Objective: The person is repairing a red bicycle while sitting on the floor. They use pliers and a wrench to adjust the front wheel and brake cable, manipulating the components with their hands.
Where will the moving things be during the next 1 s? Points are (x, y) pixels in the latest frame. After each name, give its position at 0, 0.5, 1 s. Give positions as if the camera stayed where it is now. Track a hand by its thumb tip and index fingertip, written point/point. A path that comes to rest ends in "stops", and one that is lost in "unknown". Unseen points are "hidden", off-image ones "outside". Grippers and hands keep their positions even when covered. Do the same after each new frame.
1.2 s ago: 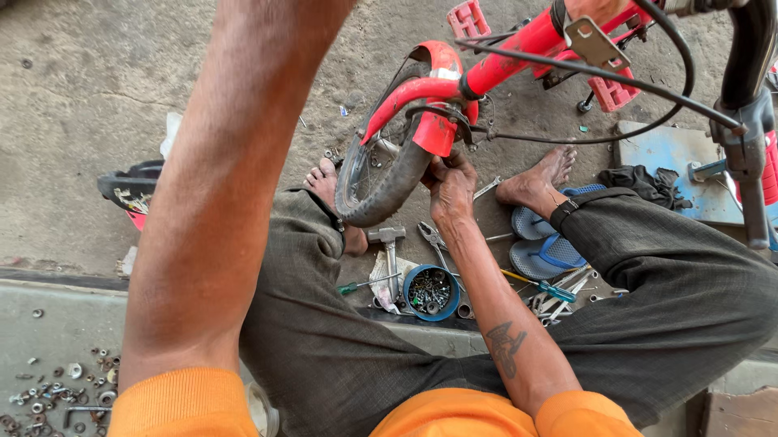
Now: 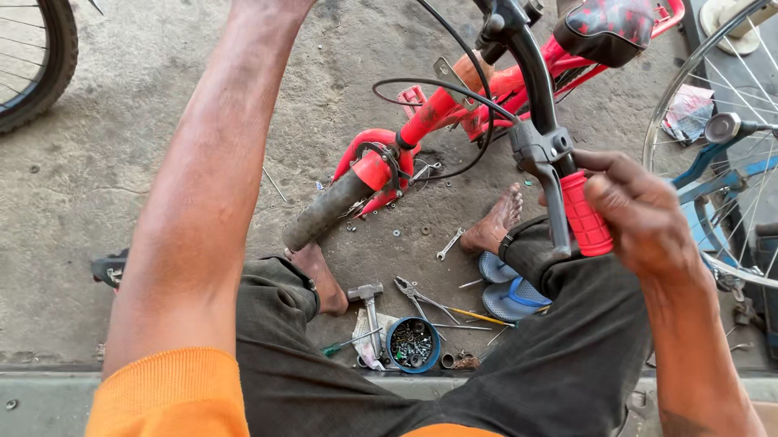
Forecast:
small red bicycle: (456, 103) (461, 108) (504, 101)
right hand: (595, 176)/(572, 158) (518, 96)/(559, 40) (554, 56)/outside

